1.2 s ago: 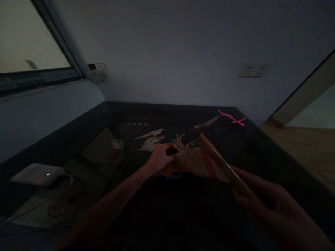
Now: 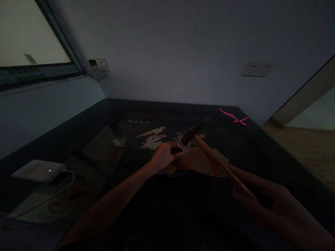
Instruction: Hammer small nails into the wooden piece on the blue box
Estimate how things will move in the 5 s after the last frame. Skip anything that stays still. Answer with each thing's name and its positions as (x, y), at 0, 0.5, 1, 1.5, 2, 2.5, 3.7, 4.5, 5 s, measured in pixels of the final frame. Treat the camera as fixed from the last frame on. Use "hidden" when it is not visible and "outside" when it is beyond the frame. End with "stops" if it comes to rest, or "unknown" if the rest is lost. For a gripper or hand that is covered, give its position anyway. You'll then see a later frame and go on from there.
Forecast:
wooden-handled hammer: (215, 158) (211, 160) (208, 165) (210, 162) (213, 162) stops

